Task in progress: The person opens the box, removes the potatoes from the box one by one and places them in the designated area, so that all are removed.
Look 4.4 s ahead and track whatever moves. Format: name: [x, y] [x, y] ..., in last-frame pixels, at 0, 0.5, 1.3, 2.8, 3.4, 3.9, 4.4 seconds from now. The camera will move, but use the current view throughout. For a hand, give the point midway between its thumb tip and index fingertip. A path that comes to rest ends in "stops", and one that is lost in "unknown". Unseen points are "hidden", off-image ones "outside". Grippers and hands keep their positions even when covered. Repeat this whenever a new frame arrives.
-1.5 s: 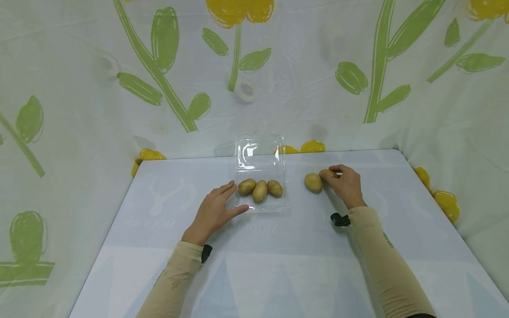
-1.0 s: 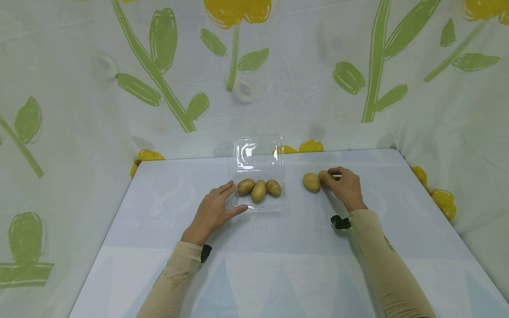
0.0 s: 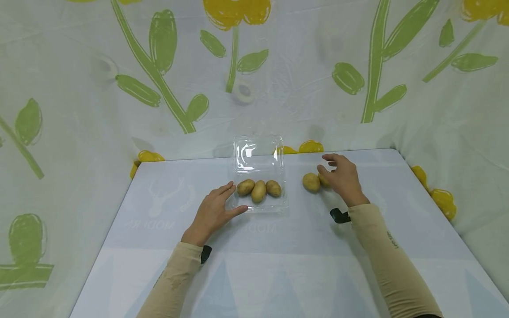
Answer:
right hand: [320, 162] [294, 165] [267, 175] [268, 191] [267, 190] [267, 188] [269, 184]

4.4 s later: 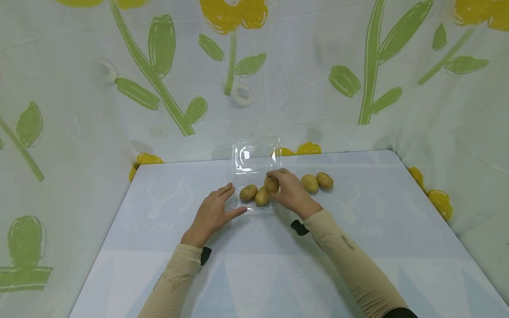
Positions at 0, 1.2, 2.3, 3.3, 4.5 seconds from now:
small brownish potato: [272, 184] [311, 168] [341, 173] [340, 182] [340, 184]
right hand: [267, 186] [309, 169] [340, 173] [338, 182] [338, 176]

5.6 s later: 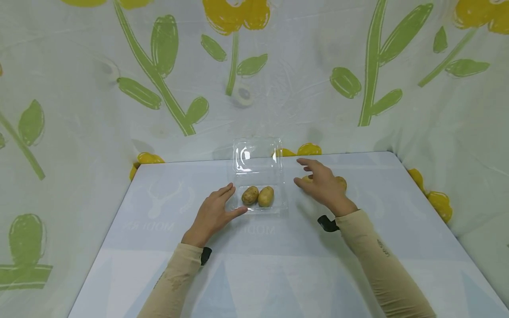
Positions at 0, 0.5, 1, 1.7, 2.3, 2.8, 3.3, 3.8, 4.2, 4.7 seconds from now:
oval yellow potato: [266, 196] [266, 196] [266, 196] [266, 196] [264, 196] [265, 195] [265, 194] [265, 193] [268, 189] [281, 184]
right hand: [295, 170] [279, 175] [267, 180] [260, 189] [259, 196] [259, 196] [260, 195] [260, 193] [262, 188] [276, 183]

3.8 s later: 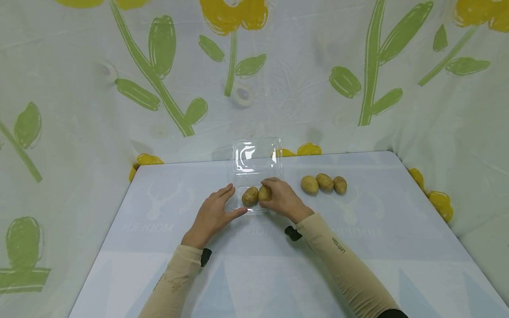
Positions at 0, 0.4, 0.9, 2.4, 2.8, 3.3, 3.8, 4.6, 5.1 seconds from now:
oval yellow potato: [265, 193] [267, 190] [281, 185] [346, 178] [355, 182] stops
right hand: [259, 194] [261, 189] [275, 184] [342, 178] [351, 183] [352, 184] [351, 184] [350, 184] [347, 175]

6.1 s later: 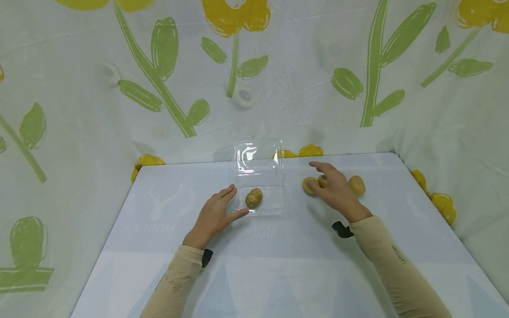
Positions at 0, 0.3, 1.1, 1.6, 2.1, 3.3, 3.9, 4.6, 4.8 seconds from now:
mottled brown potato: [254, 198] [254, 198] [254, 198] [254, 198] [254, 197] [254, 197] [255, 197] [256, 191] [258, 187]
right hand: [307, 174] [293, 177] [261, 187] [252, 191] [247, 195] [248, 196] [249, 196] [250, 190] [251, 188]

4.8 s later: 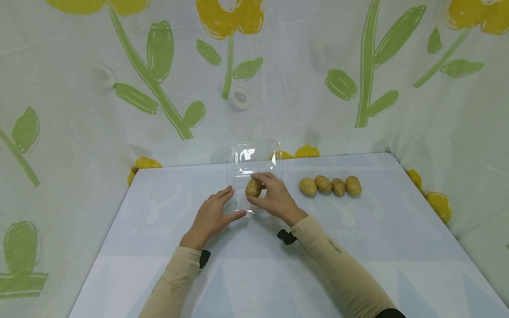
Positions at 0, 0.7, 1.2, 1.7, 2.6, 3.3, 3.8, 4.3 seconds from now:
mottled brown potato: [254, 188] [268, 177] [287, 176] [305, 181] [323, 194] [321, 198] stops
right hand: [247, 188] [264, 177] [283, 175] [302, 181] [320, 194] stops

